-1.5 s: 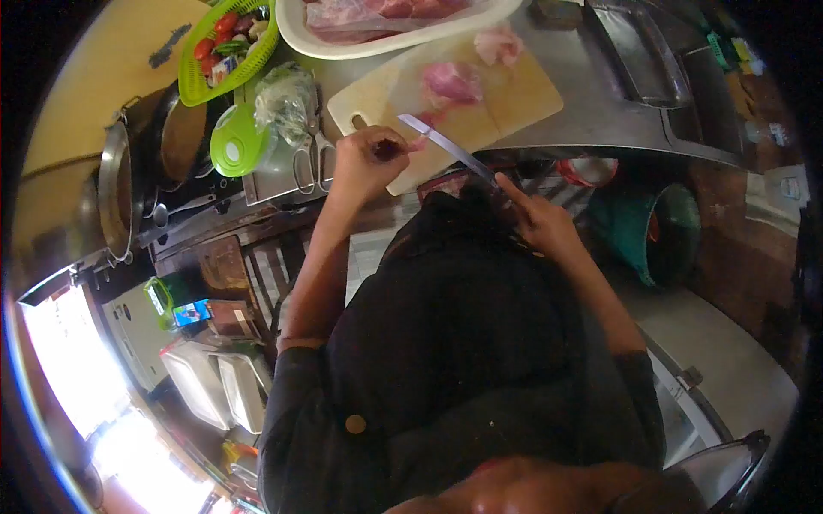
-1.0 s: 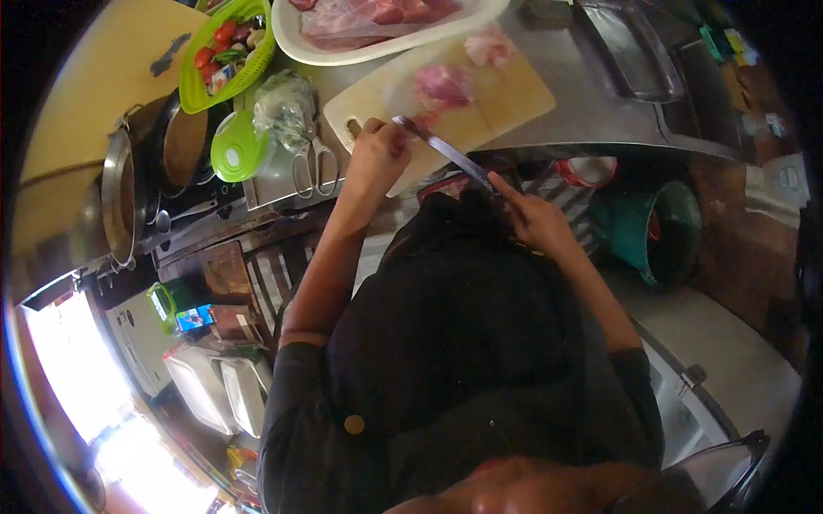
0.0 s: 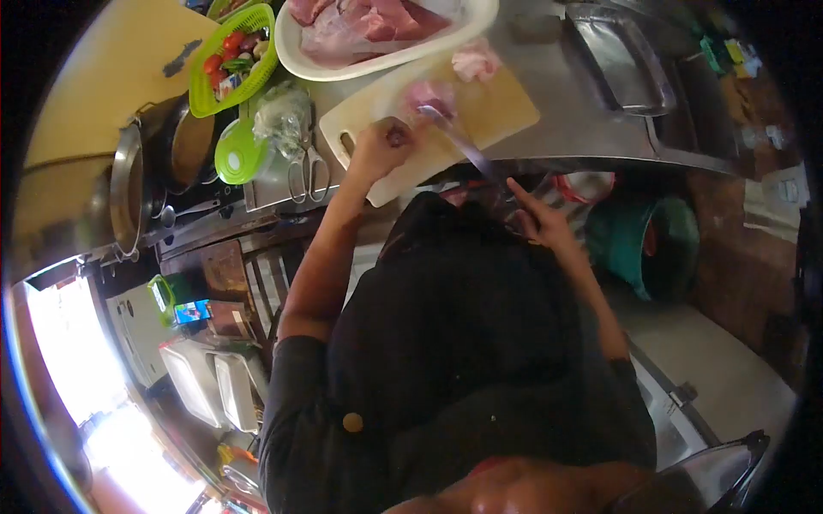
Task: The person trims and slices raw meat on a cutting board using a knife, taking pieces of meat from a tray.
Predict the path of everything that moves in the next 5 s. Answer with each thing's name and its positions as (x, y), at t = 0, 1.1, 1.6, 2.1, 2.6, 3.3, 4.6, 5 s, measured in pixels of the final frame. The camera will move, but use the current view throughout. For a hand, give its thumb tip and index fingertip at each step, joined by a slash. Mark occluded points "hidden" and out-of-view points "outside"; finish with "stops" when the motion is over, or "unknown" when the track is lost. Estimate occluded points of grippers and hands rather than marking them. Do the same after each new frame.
long kitchen knife: (481, 162) (533, 120) (505, 128) (473, 139) (451, 126) (476, 135) (483, 161) (500, 178)
pink raw meat chunk: (431, 99) (431, 99) (444, 105) (428, 117) (435, 113) (451, 106) stops
left hand: (414, 144)/(407, 141) outside (443, 113)/(428, 94) (398, 124)/(394, 114) (418, 121)/(414, 113) (431, 112)/(428, 108) (431, 116)/(427, 111) (442, 127)/(429, 103)
right hand: (518, 214)/(514, 181) (560, 181)/(563, 148) (541, 191)/(541, 156) (514, 193)/(505, 160) (490, 172)/(472, 134) (504, 176)/(488, 139) (515, 206)/(505, 168) (554, 232)/(534, 202)

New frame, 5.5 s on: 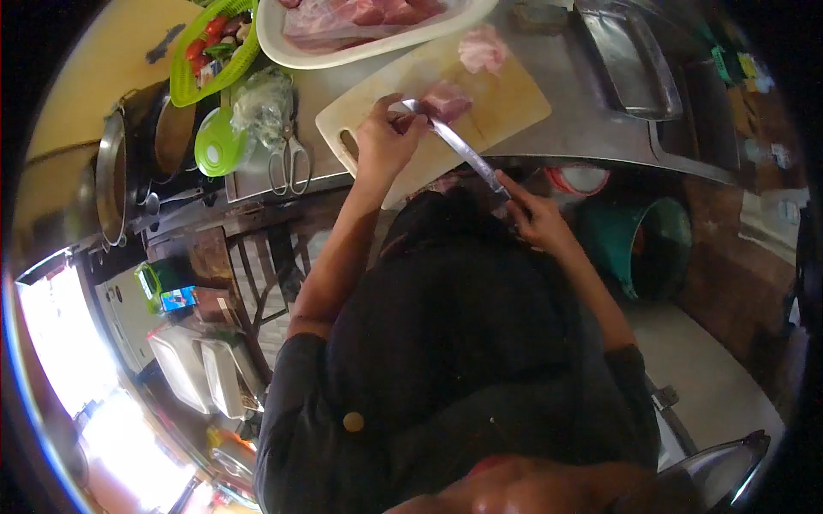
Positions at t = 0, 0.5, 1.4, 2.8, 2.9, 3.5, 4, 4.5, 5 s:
long kitchen knife: (477, 163) (460, 157) (448, 166) (462, 165) (458, 162) (502, 138) (516, 131) (483, 131) (487, 139)
small raw meat slice: hidden (390, 119) (385, 131) (390, 138) (389, 140) (401, 133) hidden hidden hidden
left hand: (415, 121)/(401, 99) (400, 114)/(388, 97) (382, 137)/(384, 132) (387, 142)/(388, 131) (388, 151)/(387, 139) (407, 136)/(407, 130) outside (435, 107)/(431, 95) (435, 106)/(434, 98)
right hand: (508, 207)/(498, 172) (487, 184)/(478, 161) (493, 216)/(478, 183) (509, 211)/(494, 178) (506, 209)/(490, 176) (543, 202)/(537, 166) (545, 199)/(547, 162) (520, 183)/(512, 148) (526, 193)/(513, 154)

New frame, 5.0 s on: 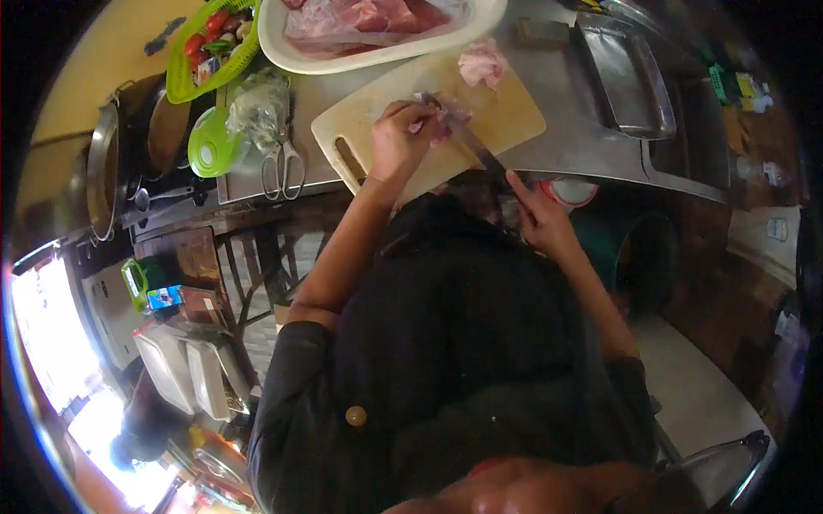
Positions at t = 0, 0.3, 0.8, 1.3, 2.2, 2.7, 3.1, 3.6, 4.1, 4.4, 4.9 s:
long kitchen knife: (482, 154) (450, 123) (459, 145) (477, 189) (480, 172) (439, 143) (460, 176) (460, 178) (418, 155) (435, 138) (418, 183)
pink raw meat chunk: (445, 121) (445, 118) (445, 118) (446, 121) (441, 123) (440, 115) (440, 119) (436, 120) (419, 125) (433, 115) (433, 115)
left hand: (433, 119)/(433, 110) (433, 114)/(432, 104) (433, 121)/(427, 113) (425, 119)/(420, 104) (423, 130)/(401, 106) (419, 136)/(402, 106) (402, 125)/(384, 105) (391, 145)/(382, 121) (403, 134)/(397, 113) (373, 146)/(369, 128) (362, 155)/(363, 148)
right hand: (517, 208)/(508, 170) (482, 165)/(469, 128) (497, 199)/(485, 163) (511, 255)/(509, 220) (502, 229)/(504, 194) (471, 188)/(461, 156) (493, 225)/(487, 192) (498, 231)/(491, 198) (449, 190)/(437, 161) (470, 187)/(458, 156) (453, 233)/(442, 198)

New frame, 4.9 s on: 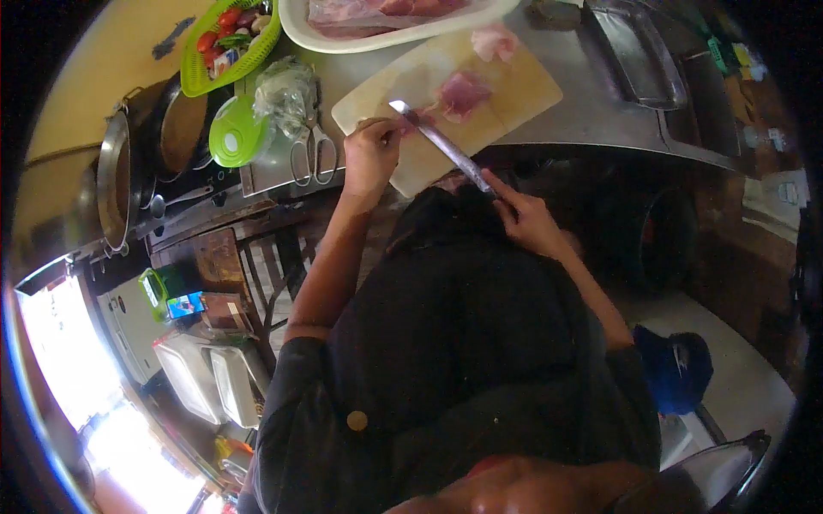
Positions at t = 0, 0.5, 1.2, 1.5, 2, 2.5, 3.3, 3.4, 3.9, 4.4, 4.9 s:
long kitchen knife: (458, 157) (447, 151) (475, 170) (484, 151) (476, 154) (470, 165) (488, 172) (489, 161) (475, 145) (474, 138) (501, 135)
left hand: (398, 132)/(399, 125) (399, 129)/(397, 124) (398, 125)/(395, 106) (396, 135)/(396, 113) (416, 124)/(408, 113) (413, 127)/(408, 121) (381, 106)/(383, 97) (391, 109)/(391, 101) (419, 117)/(409, 120) (419, 105)/(413, 116) (429, 115)/(419, 98)
right hand: (496, 206)/(484, 170) (488, 200)/(473, 166) (524, 225)/(510, 191) (538, 204)/(522, 167) (519, 209)/(508, 173) (511, 223)/(500, 187) (540, 236)/(524, 192) (542, 231)/(532, 186) (523, 200)/(505, 161) (519, 188)/(505, 153) (536, 191)/(530, 154)

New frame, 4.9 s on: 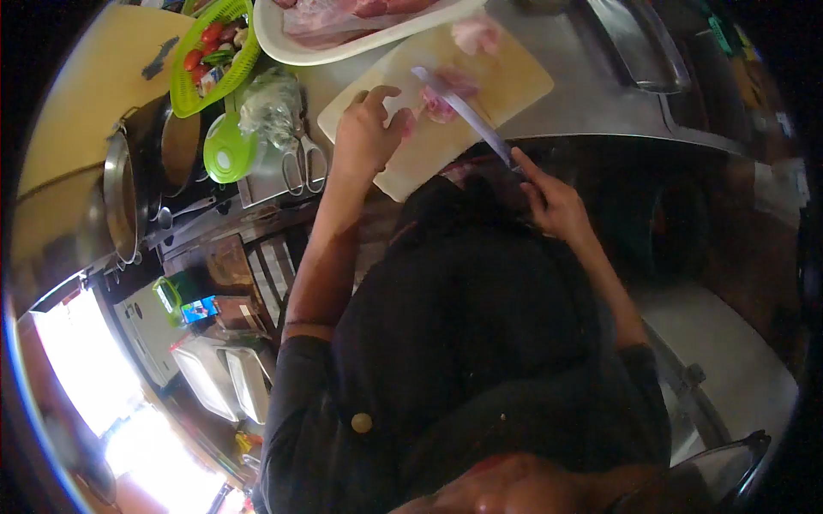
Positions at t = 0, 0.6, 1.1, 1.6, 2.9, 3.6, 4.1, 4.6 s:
long kitchen knife: (486, 132) (493, 123) (481, 151) (448, 134) (571, 141) (576, 131) (583, 130) (569, 107)
small raw meat slice: (406, 125) (413, 109) (421, 111) hidden hidden hidden hidden hidden
left hand: (410, 119)/(399, 102) (412, 114)/(400, 110) (413, 112)/(409, 108) (407, 124)/(407, 111) (493, 40)/(496, 38) (518, 14)/(496, 9) outside (461, 71)/(455, 59)
right hand: (526, 188)/(518, 151) (528, 184)/(524, 148) (523, 202)/(512, 169) (491, 181)/(474, 145) (574, 209)/(593, 177) (579, 196)/(595, 166) (582, 196)/(599, 165) (571, 176)/(583, 142)

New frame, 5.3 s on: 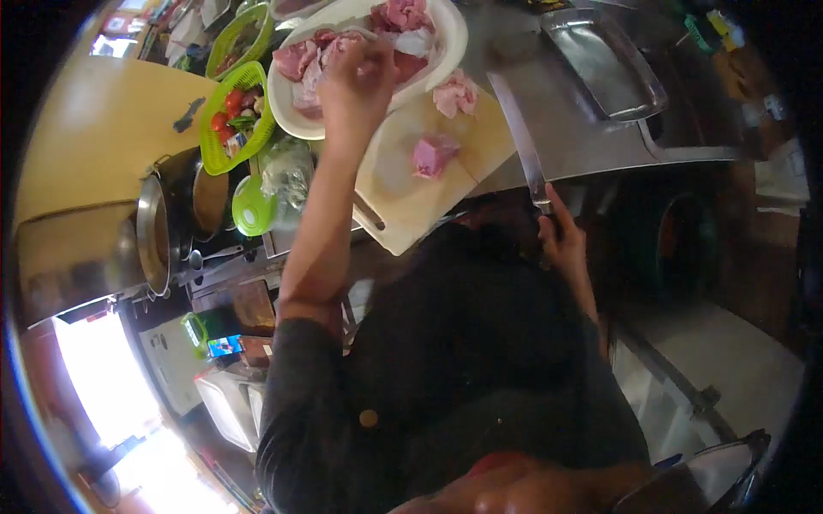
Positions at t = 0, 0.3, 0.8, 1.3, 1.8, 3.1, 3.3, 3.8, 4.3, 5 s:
long kitchen knife: (529, 154) (513, 159) (475, 169) (452, 148) (468, 155) (433, 139) (434, 140) (487, 177) (501, 171) (439, 163)
left hand: (392, 62)/(387, 48) (405, 46)/(404, 29) (434, 165)/(427, 157) (427, 152)/(427, 145) (425, 153)/(425, 146) (428, 138)/(432, 131) (433, 142)/(434, 140) (432, 150)/(425, 140) (424, 163)/(403, 153) (423, 160)/(390, 146)
right hand: (541, 220)/(547, 188) (539, 222)/(541, 186) (519, 213)/(504, 181) (499, 183)/(474, 153) (519, 190)/(493, 161) (482, 161)/(453, 139) (483, 164)/(461, 146) (536, 211)/(515, 181) (567, 218)/(542, 186) (488, 186)/(460, 166)

